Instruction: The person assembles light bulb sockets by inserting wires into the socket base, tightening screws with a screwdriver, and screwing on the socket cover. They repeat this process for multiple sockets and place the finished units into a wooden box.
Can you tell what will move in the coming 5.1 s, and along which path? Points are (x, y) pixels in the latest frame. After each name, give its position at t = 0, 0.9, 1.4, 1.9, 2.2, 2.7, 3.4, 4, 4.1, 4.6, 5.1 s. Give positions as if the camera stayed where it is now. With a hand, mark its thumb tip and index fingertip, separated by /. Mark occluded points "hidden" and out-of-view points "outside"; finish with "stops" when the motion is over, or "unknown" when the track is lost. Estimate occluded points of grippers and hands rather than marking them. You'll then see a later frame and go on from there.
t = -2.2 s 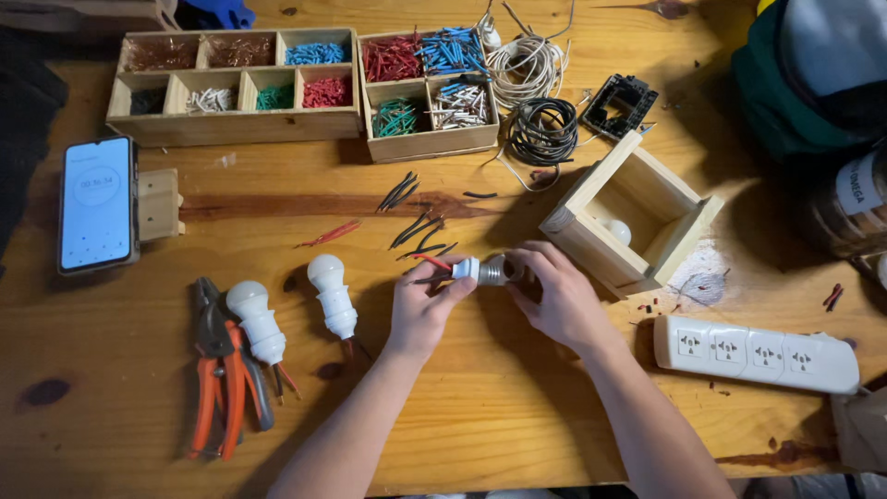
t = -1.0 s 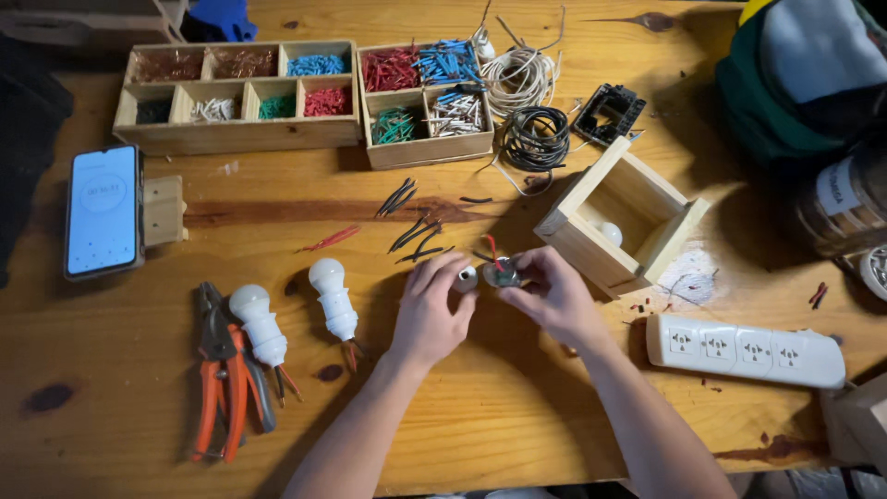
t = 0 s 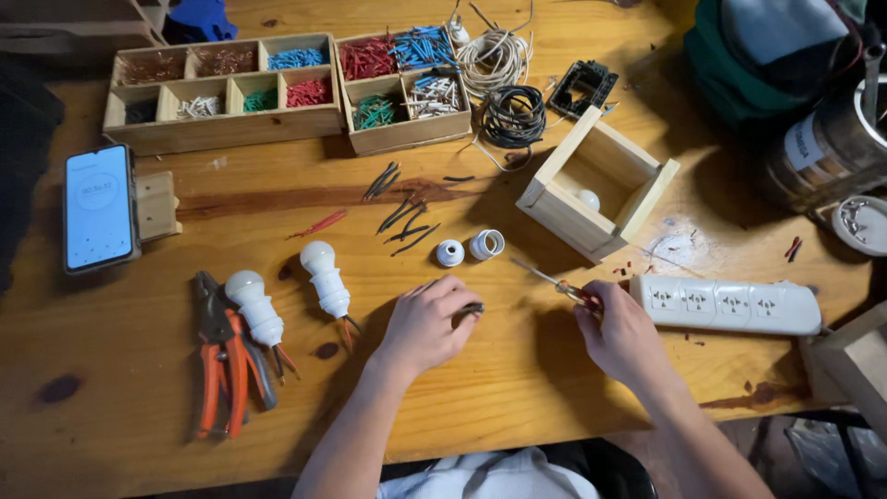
red-handled screwdriver: (564, 287) (544, 307) (544, 301) (544, 308) (541, 309) (534, 310) (541, 300) stops
short black wire: hidden hidden hidden hidden hidden hidden hidden hidden (485, 289) (434, 246) (434, 246)
left hand: (473, 318)/(479, 307) (483, 313)/(487, 301) (484, 312)/(489, 302) (486, 311)/(490, 301) (486, 312)/(488, 302) (488, 312)/(489, 302) (485, 312)/(489, 301) (484, 313)/(475, 311) (484, 314)/(481, 309) (486, 313)/(482, 301) (485, 321)/(488, 285)
right hand: (577, 311)/(587, 293) (550, 317)/(551, 300) (549, 304)/(551, 299) (541, 317)/(544, 301) (539, 313)/(540, 305) (529, 311)/(532, 309) (530, 300)/(532, 296) (469, 294)/(477, 290) (478, 272)/(483, 270) (430, 200)/(441, 183) (565, 310)/(565, 291)

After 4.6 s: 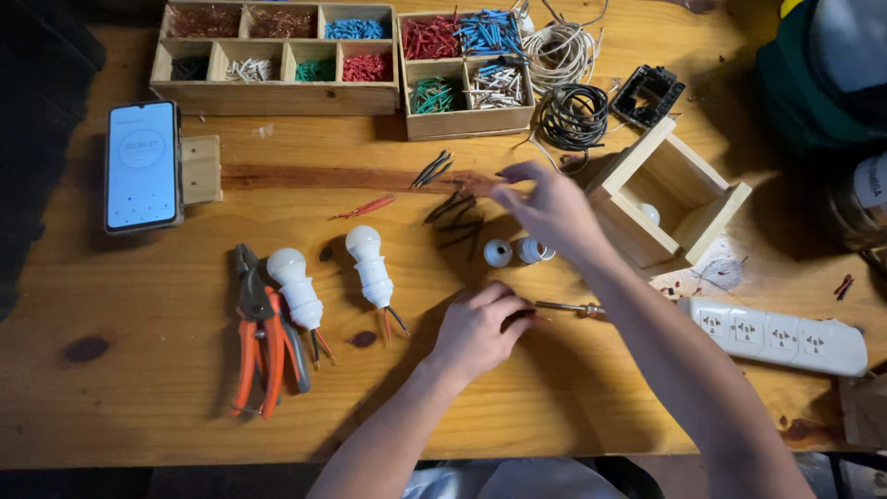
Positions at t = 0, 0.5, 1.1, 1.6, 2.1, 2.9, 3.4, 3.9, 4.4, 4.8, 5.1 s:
red-handled screwdriver: (586, 309) (590, 310) (599, 330) (591, 326) (589, 325) (581, 324) (578, 321) (576, 321) (591, 313) (607, 315) (607, 315)
short red wire: (541, 319) (544, 315) (537, 304) (535, 306) (532, 309) (533, 306) (533, 308) (533, 308) (532, 307) (459, 259) (399, 219)
right hand: (491, 197)/(501, 180) (613, 325)/(615, 306) (607, 339)/(606, 325) (600, 327)/(591, 315) (592, 334)/(594, 317) (583, 328)/(582, 329) (576, 322)/(574, 315) (577, 328)/(578, 330) (568, 315)/(577, 295) (539, 286)/(536, 283) (411, 219)/(416, 213)

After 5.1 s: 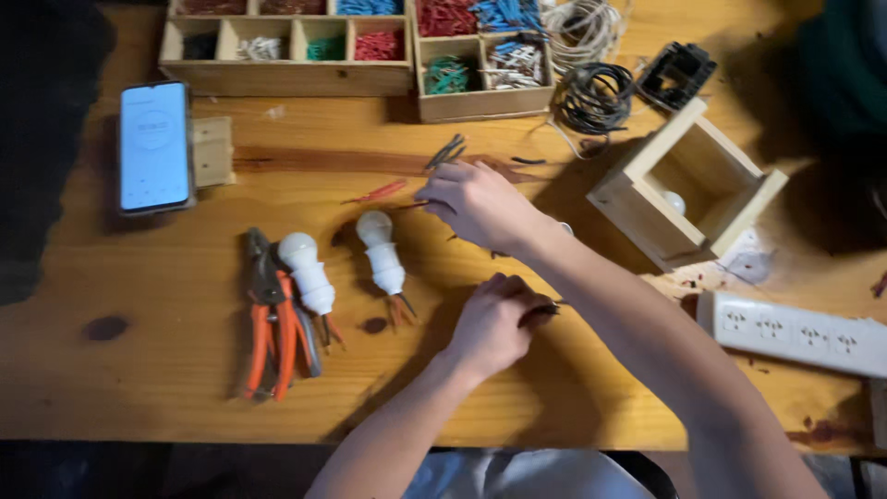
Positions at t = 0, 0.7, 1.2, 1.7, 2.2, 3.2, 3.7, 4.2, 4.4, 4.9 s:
metal threaded socket core: (543, 309) (539, 305) (503, 263) (541, 249) (559, 260) stops
white domed socket cap: (512, 239) (512, 239) (541, 241) (575, 253) (567, 258) stops
short red wire: (412, 205) (390, 198) stops
left hand: (551, 314)/(548, 304) (539, 324)/(544, 296) (513, 276)/(501, 238) (543, 264)/(538, 233) (566, 274)/(558, 247) (569, 271)/(557, 245) (562, 268)/(552, 240) stops
right hand: (423, 205)/(429, 199) (504, 231)/(504, 203) (544, 269)/(552, 243) (583, 271)/(585, 238) (580, 274)/(571, 244) (567, 283)/(577, 252) (570, 279)/(573, 249) (571, 275)/(573, 248) (567, 278)/(573, 250) (565, 279)/(574, 248)

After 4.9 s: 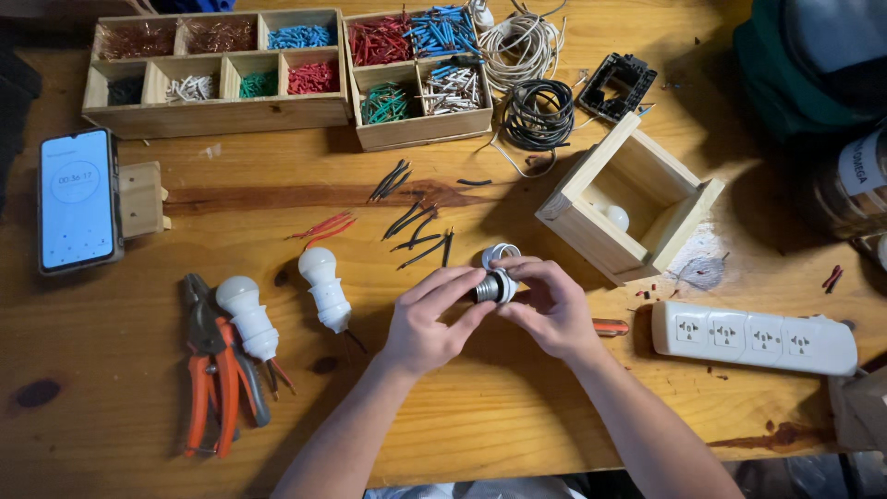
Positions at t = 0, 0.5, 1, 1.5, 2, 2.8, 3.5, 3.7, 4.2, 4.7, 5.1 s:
white domed socket cap: (506, 286) (503, 283) (507, 284) (497, 285) (469, 286) (468, 283) (455, 286) (458, 286) (471, 288) stops
white threaded socket collar: (506, 255) (506, 255) (506, 255) (506, 255) (506, 255) (506, 255) (526, 254) (514, 277) (500, 287) stops
right hand: (504, 306)/(511, 273) (500, 300)/(507, 272) (511, 306)/(522, 283) (507, 301)/(509, 273) (494, 314)/(499, 262) (518, 289)/(521, 240) (528, 274)/(529, 238) (517, 295)/(518, 266) (504, 305)/(502, 276) stops

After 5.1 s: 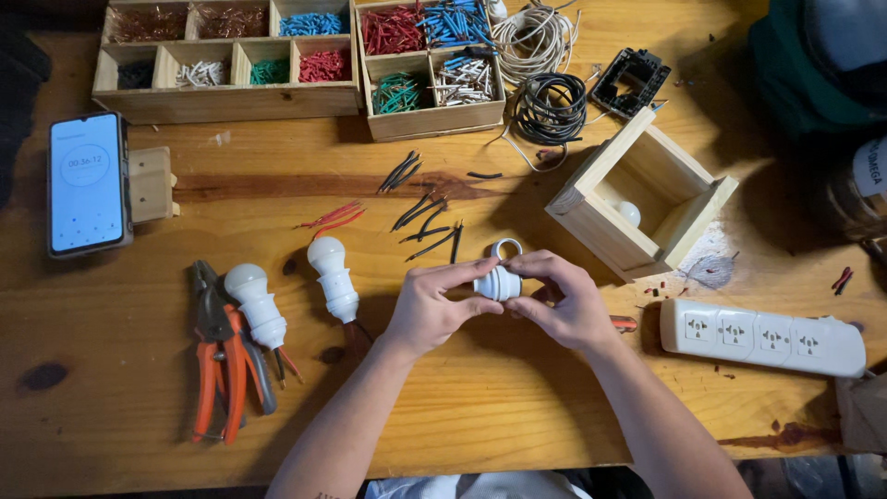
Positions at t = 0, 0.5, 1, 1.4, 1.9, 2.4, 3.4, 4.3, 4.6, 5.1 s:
right hand: (512, 297)/(514, 266) (509, 296)/(509, 269) (526, 287)/(517, 278) (511, 297)/(506, 266) (515, 296)/(511, 260) (516, 289)/(516, 282) (511, 300)/(510, 267) (517, 279)/(512, 288) (511, 293)/(510, 276) (514, 272)/(512, 287)

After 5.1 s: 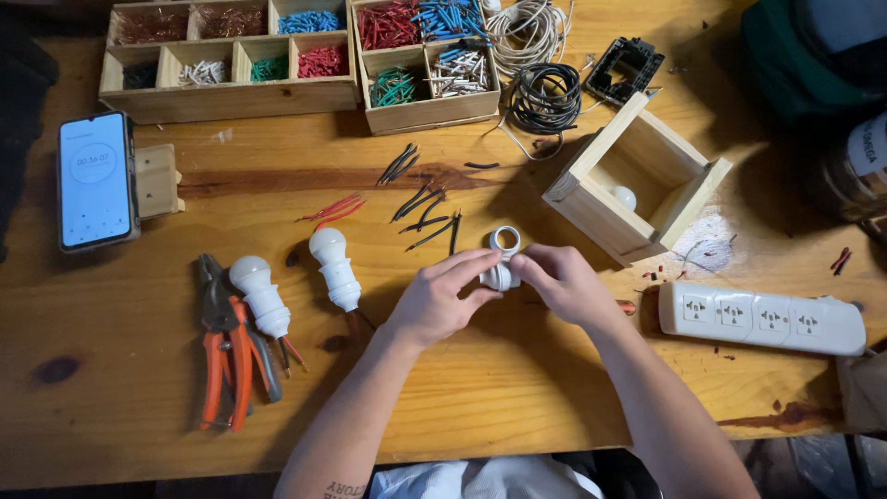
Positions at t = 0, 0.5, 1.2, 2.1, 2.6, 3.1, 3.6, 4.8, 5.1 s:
white domed socket cap: (488, 276) (486, 270) (460, 248) (479, 265) (484, 270) (470, 255) (479, 269) stops
white threaded socket collar: (507, 274) (504, 269) (479, 245) (496, 264) (498, 269) (487, 254) (495, 266) (487, 264) (487, 270)
white socket cover sleeve: (506, 240) (506, 240) (506, 242) (517, 264) (513, 271) (507, 250) (513, 266) stops
left hand: (500, 293)/(507, 253) (495, 287)/(504, 248) (480, 265)/(472, 225) (494, 282)/(496, 242) (494, 287)/(505, 252) (486, 273)/(480, 232) (494, 287)/(497, 250) (487, 282)/(490, 246) (492, 289)/(493, 249)
right hand: (512, 259)/(510, 274) (509, 254)/(512, 276) (504, 267)/(509, 228) (510, 280)/(506, 242) (525, 243)/(528, 281) (521, 278)/(525, 209) (516, 258)/(518, 285) (521, 268)/(508, 235) (511, 270)/(507, 266)

